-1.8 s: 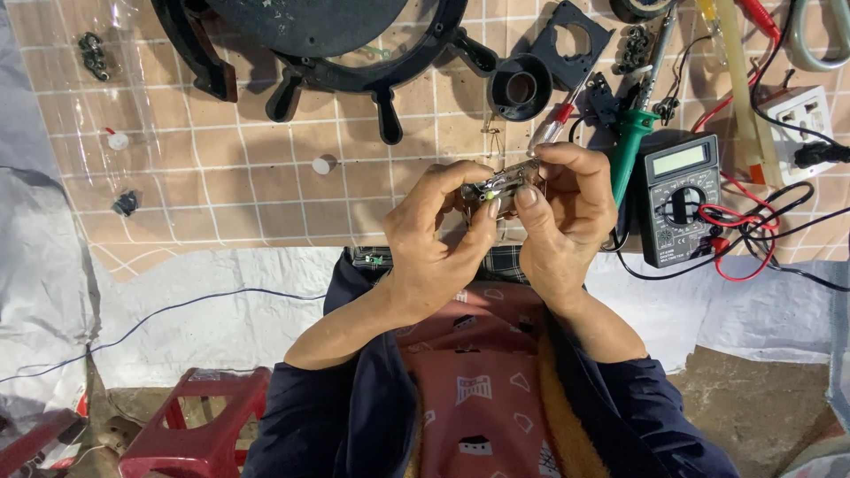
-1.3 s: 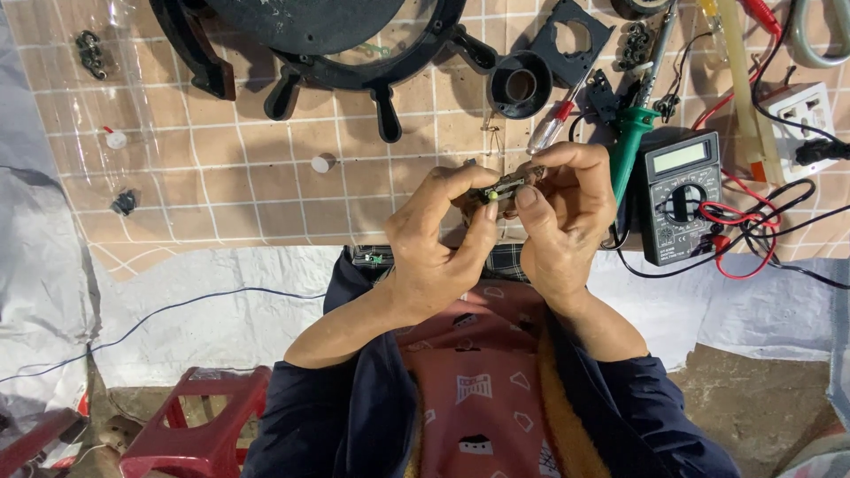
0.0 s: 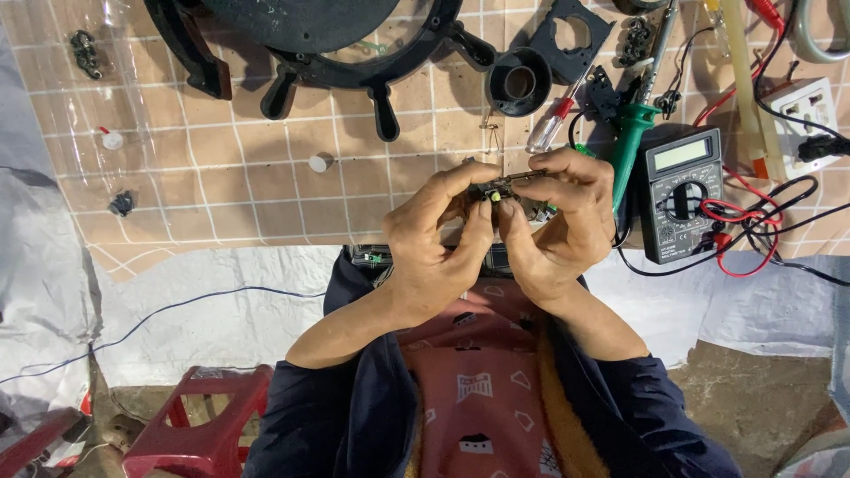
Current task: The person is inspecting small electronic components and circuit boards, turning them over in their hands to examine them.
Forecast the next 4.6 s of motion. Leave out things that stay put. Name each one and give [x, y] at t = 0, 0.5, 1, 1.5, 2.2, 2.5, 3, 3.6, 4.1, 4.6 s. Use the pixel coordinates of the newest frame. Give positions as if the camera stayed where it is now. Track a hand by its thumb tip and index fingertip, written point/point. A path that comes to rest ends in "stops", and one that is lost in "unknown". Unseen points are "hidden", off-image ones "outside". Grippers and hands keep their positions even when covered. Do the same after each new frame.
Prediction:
translucent clock movement plate with coil: [507, 186] [509, 189] [510, 189] [510, 188] [495, 194] [495, 192] [460, 172] [402, 165] [418, 177] [452, 180]
left hand: [481, 203]/[495, 173] [488, 205]/[494, 176] [489, 207]/[491, 178] [490, 203]/[493, 174] [470, 203]/[480, 170] [472, 200]/[480, 171] [437, 180]/[438, 160] [376, 168]/[364, 146] [396, 179]/[385, 157] [420, 191]/[417, 167]
right hand: [504, 196]/[516, 186] [504, 196]/[519, 189] [535, 211]/[527, 191] [525, 204]/[522, 191] [515, 204]/[506, 192] [515, 208]/[503, 192] [557, 183]/[542, 161] [501, 147]/[501, 134] [498, 147]/[492, 148] [519, 232]/[525, 223]

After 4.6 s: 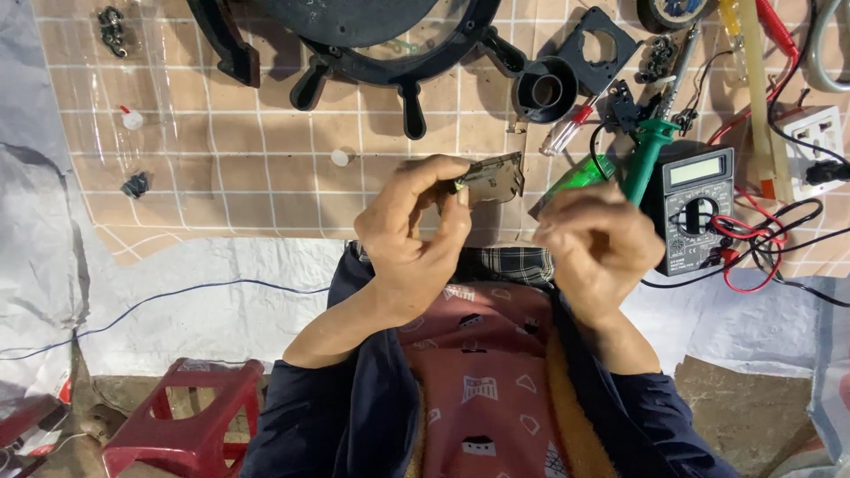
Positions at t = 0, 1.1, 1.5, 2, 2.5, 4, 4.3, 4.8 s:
translucent clock movement plate with coil: [487, 179] [525, 195] [539, 196] [531, 194] [532, 191] [505, 160] [531, 184] [517, 134]
small white gear with metal pin: hidden [545, 239] [529, 233] [527, 228] [529, 222] hidden [521, 201] [528, 164]
left hand: [454, 189]/[455, 165] [492, 199]/[505, 179] [499, 205]/[521, 192] [491, 203]/[512, 193] [493, 200]/[520, 185] [484, 168]/[502, 149] [493, 187]/[508, 174] [486, 142]/[498, 116]
right hand: [543, 235]/[549, 227] [552, 235]/[562, 228] [531, 233]/[545, 231] [535, 228]/[546, 221] [535, 219]/[545, 212] [519, 163]/[517, 166] [525, 202]/[523, 208] [531, 166]/[534, 163]

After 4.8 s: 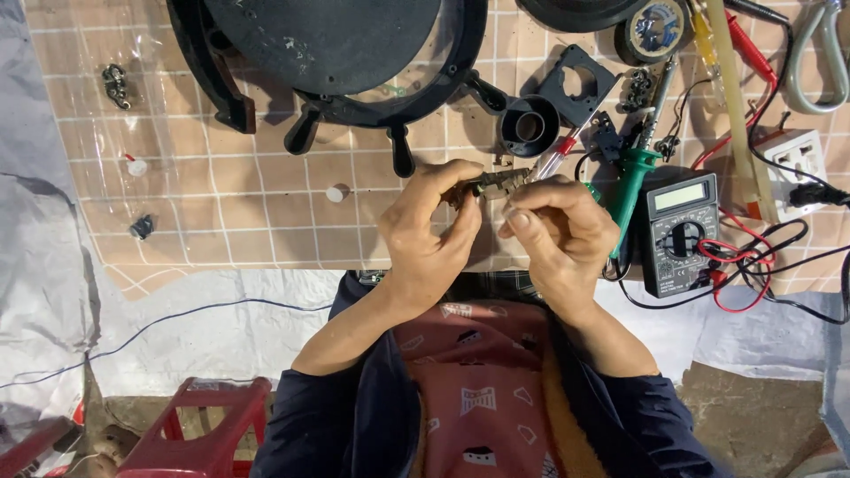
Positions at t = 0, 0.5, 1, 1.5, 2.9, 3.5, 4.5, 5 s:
translucent clock movement plate with coil: [497, 182] [497, 199] [495, 225] [498, 226] [474, 202] [477, 208] [485, 213] [492, 212]
small white gear with metal pin: [509, 208] [592, 237] [562, 237] [558, 250] [533, 244] [519, 252] [516, 247] [526, 235]
left hand: [468, 188]/[477, 167] [473, 200]/[473, 183] [479, 218]/[475, 186] [481, 216]/[459, 178] [474, 214]/[468, 215] [482, 227]/[467, 230] [489, 224]/[477, 210] [484, 218]/[487, 216]
right hand: [512, 211]/[514, 207] [598, 232]/[600, 230] [571, 232]/[571, 235] [566, 251]/[572, 251] [552, 242]/[545, 243] [532, 247]/[531, 244] [526, 241]/[522, 236] [537, 227]/[529, 221]

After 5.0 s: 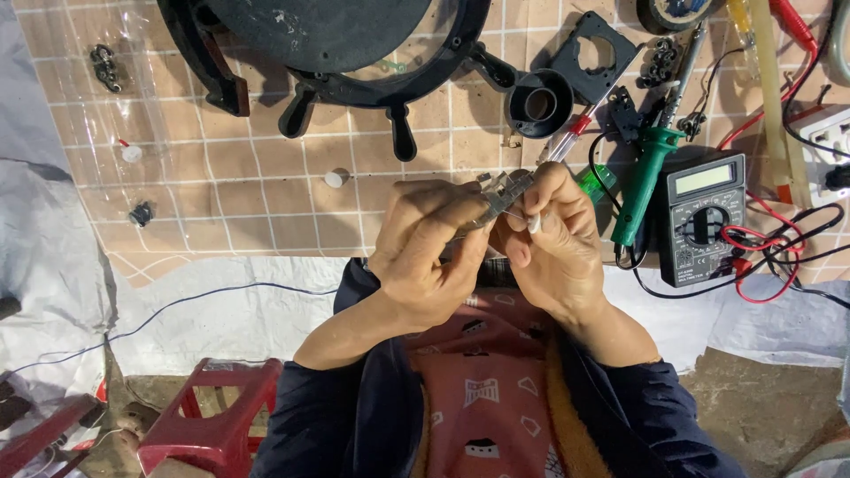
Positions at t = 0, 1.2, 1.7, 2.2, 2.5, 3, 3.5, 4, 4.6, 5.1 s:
translucent clock movement plate with coil: [495, 198] [480, 188] [481, 190] [482, 190] [495, 192] [474, 199] [464, 198] [473, 206] stops
small white gear with metal pin: [533, 222] [528, 226] [523, 224] [519, 224] [529, 218] [520, 242] [529, 233] [524, 244] [519, 234] [515, 235]
left hand: [486, 205]/[489, 202] [485, 204]/[470, 198] [489, 206]/[469, 203] [488, 199]/[475, 193] [485, 195]/[487, 195] [484, 209]/[476, 195] [484, 211]/[465, 204] [478, 217]/[462, 209] [480, 208]/[470, 200] [468, 204]/[470, 214]
right hand: [544, 213]/[536, 207] [542, 218]/[538, 211] [538, 216]/[532, 210] [534, 216]/[529, 211] [542, 206]/[535, 205] [532, 234]/[527, 228] [538, 226]/[539, 221] [539, 235]/[533, 228] [527, 220]/[522, 217] [520, 230]/[518, 230]

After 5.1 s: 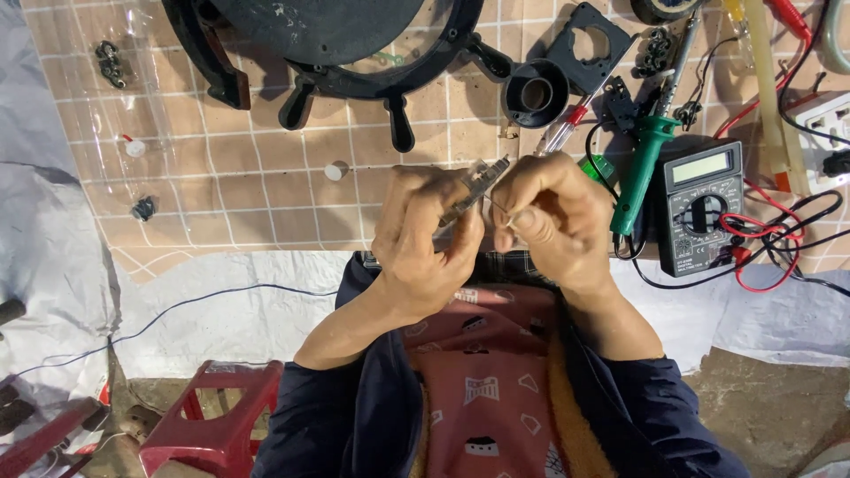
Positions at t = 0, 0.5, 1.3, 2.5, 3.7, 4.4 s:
translucent clock movement plate with coil: [474, 189] [472, 183] [479, 181] [504, 182] [507, 188] [511, 177]
small white gear with metal pin: [510, 219] hidden hidden [544, 201] [535, 208] hidden
left hand: [463, 189]/[465, 198] [462, 193]/[464, 188] [504, 201]/[486, 177] [517, 198]/[492, 202] [513, 198]/[497, 195] [515, 210]/[500, 199]
right hand: [515, 213]/[513, 214] [499, 224]/[499, 222] [568, 213]/[563, 204] [580, 224]/[570, 218] [563, 219]/[557, 216] [570, 194]/[560, 194]

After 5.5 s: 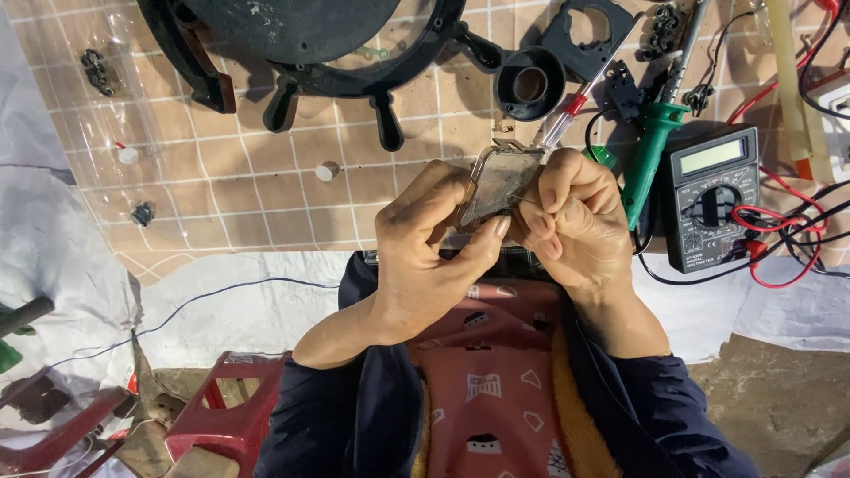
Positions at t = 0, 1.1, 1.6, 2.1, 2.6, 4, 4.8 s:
translucent clock movement plate with coil: [501, 185] [499, 189] [496, 186] [484, 188] [479, 187] [490, 191] [476, 176]
left hand: [503, 212]/[476, 217] [497, 210]/[483, 202] [477, 200]/[482, 189] [469, 193]/[473, 183] [467, 200]/[472, 191] [473, 187]/[493, 184] [480, 181]/[480, 177]
right hand: [561, 213]/[555, 208] [557, 216]/[551, 210] [528, 221]/[523, 224] [524, 208]/[524, 212] [503, 224]/[504, 227] [535, 202]/[552, 159] [517, 184]/[536, 153]

